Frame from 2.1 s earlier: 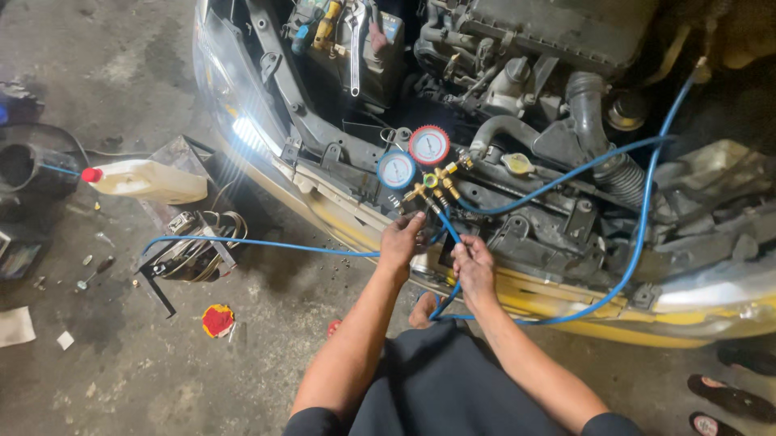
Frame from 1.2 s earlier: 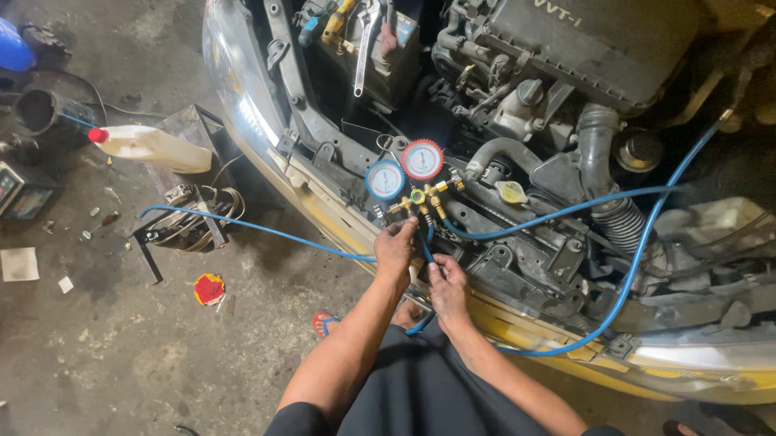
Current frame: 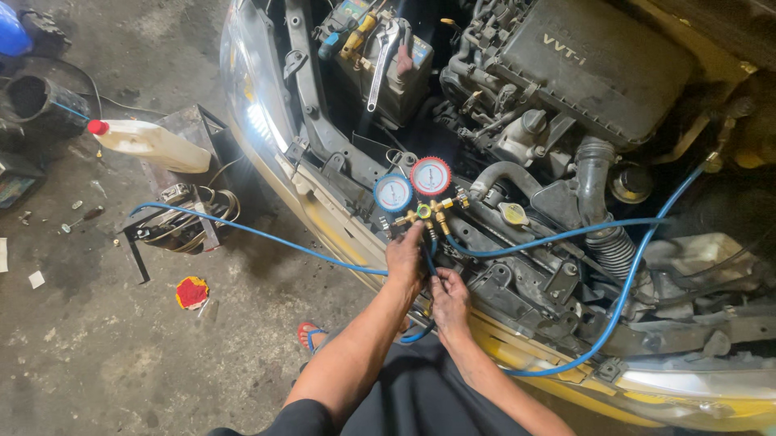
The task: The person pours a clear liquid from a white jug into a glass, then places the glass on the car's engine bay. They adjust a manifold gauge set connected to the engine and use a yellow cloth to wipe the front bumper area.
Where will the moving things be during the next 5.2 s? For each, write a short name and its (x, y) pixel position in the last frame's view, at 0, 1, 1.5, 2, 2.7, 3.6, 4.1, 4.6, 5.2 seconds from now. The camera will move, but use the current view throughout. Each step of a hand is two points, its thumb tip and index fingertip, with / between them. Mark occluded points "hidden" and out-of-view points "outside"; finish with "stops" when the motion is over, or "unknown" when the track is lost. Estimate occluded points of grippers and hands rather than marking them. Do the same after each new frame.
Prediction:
manifold gauge set with red and blue dials: (417, 197) (420, 201) (421, 202) (413, 199) (409, 187) (456, 214) (441, 226) (470, 195) hidden
blue charging hose: (572, 365) (579, 366) (583, 366) (585, 365) (615, 320) (597, 348) (575, 343) stops
left hand: (419, 224)/(423, 229) (419, 226)/(423, 231) (423, 225)/(427, 228) (414, 221)/(420, 226) (406, 208)/(414, 202) (435, 223)/(442, 228) (414, 249)/(406, 240) (231, 316)/(223, 312) (136, 417)/(139, 414)
right hand: (433, 278)/(433, 272) (436, 280)/(436, 274) (437, 282)/(437, 277) (463, 234)/(474, 221) (447, 155)/(440, 159) (513, 196)/(502, 190) (493, 201)/(494, 209) (538, 186)/(560, 181) (196, 352)/(199, 342)

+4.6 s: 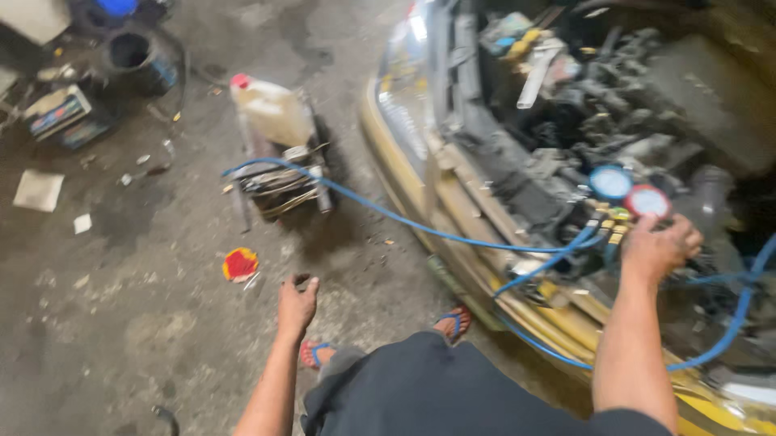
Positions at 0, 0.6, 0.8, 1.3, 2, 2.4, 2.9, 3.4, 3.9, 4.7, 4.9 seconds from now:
round red, yellow and black cloth: (241, 265) (241, 265) (241, 265) (206, 299) (179, 355) (236, 296) (362, 252) (433, 310) (426, 287) (417, 268) (474, 236)
left hand: (317, 279)/(305, 275) (179, 365)/(178, 363) (162, 406)/(161, 402) (171, 392)/(172, 392) (123, 367)/(166, 331) (190, 318)/(251, 308) (253, 289)/(307, 258) (438, 334)/(443, 286) (426, 274)/(439, 283) (422, 259)/(418, 255) (433, 229)/(434, 205)
right hand: (651, 220)/(672, 220) (245, 315)/(248, 306) (233, 320)/(237, 313) (195, 303)/(198, 276) (147, 361)/(153, 344) (216, 298)/(226, 304) (368, 252)/(342, 253) (439, 320)/(434, 321) (439, 294)/(433, 296) (438, 258)/(422, 256) (473, 236)/(465, 245)

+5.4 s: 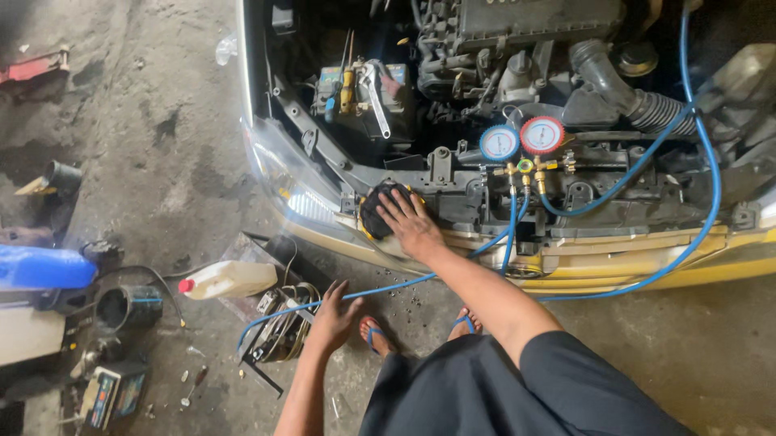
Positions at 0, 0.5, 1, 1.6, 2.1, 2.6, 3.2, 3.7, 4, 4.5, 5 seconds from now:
round red, yellow and black cloth: (388, 211) (477, 238) (425, 220) (437, 216) (479, 175) (458, 192) (473, 267) (528, 243) (522, 212) (538, 209) (539, 211)
left hand: (358, 300)/(342, 281) (306, 334)/(295, 322) (285, 282)/(282, 265) (274, 270)/(276, 256) (267, 270)/(269, 259) (309, 246)/(312, 232) (430, 295)/(424, 232) (540, 261)/(528, 242) (540, 197)/(514, 194) (561, 213)/(526, 217) (562, 217)/(529, 224)
right hand: (400, 232)/(381, 205) (471, 257)/(486, 230) (433, 240)/(435, 214) (433, 230)/(442, 209) (472, 191)/(491, 185) (449, 219)/(447, 196) (484, 272)/(468, 260) (592, 285)/(565, 278) (650, 280)/(629, 283) (637, 208)/(668, 173) (643, 210)/(664, 172)

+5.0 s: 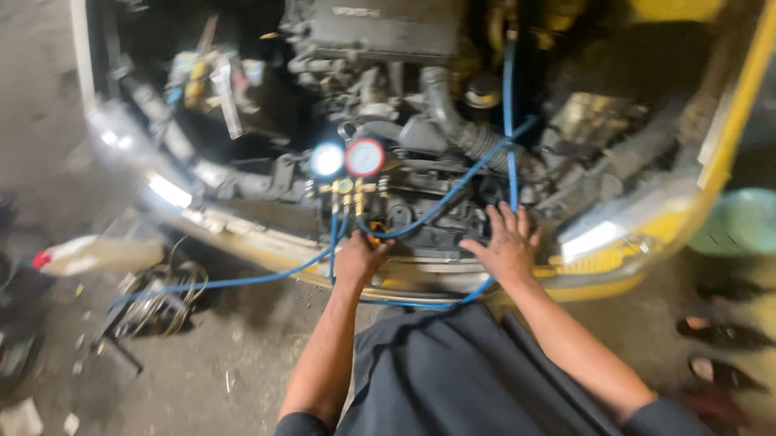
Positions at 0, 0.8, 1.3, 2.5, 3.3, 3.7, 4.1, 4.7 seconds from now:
round red, yellow and black cloth: (373, 234) (262, 262) (260, 259) (187, 233) (203, 230) (204, 230) (197, 216) (200, 209)
left hand: (391, 243)/(365, 244) (261, 246)/(270, 251) (265, 243)/(266, 244) (197, 226)/(192, 232) (214, 226)/(211, 240) (211, 230)/(209, 227) (204, 220)/(207, 217) (198, 216)/(194, 213)
right hand: (461, 245)/(492, 209) (438, 287)/(430, 292) (439, 280)/(429, 288) (432, 271)/(422, 280) (264, 261)/(275, 252) (221, 232)/(221, 212) (224, 218)/(228, 204) (228, 217)/(237, 209)

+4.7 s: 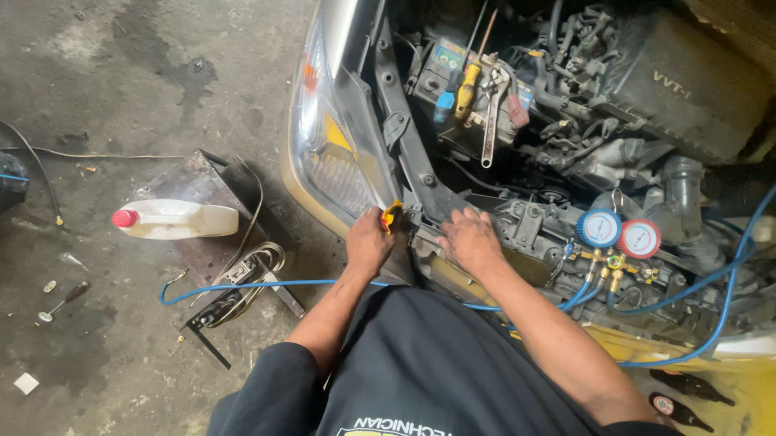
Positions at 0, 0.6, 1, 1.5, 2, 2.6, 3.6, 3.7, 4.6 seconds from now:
round red, yellow and black cloth: (392, 217) (383, 207) (395, 203) (394, 200) (394, 200) (379, 208) (388, 217) (403, 218) (495, 249)
left hand: (390, 226)/(380, 219) (396, 210)/(383, 207) (406, 208)/(391, 209) (412, 198)/(380, 208) (407, 194)/(385, 200) (392, 207)/(373, 214) (396, 206)/(392, 220) (409, 199)/(396, 211) (510, 256)/(492, 255)
right hand: (441, 241)/(447, 232) (437, 237)/(445, 239) (437, 237)/(445, 239) (436, 233)/(443, 234) (435, 233)/(442, 236) (436, 241)/(438, 239) (459, 267)/(463, 256) (453, 254)/(458, 242) (489, 305)/(492, 294)

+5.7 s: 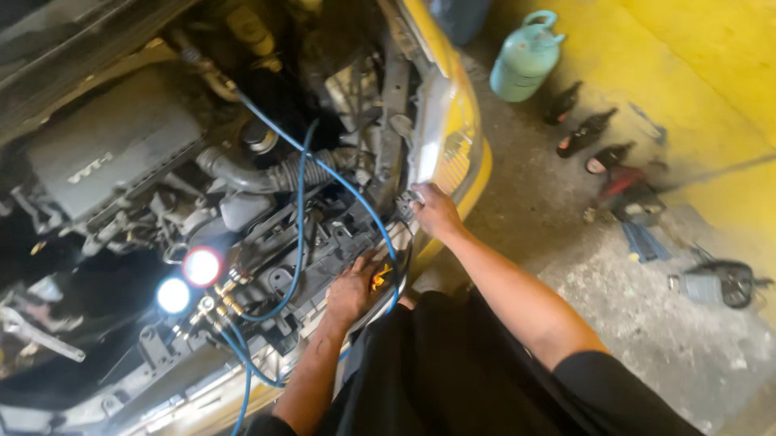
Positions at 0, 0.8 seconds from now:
round red, yellow and black cloth: (378, 277) (413, 248)
left hand: (385, 286)/(384, 264) (427, 246)/(415, 235)
right hand: (413, 202)/(415, 187) (435, 183)/(435, 173)

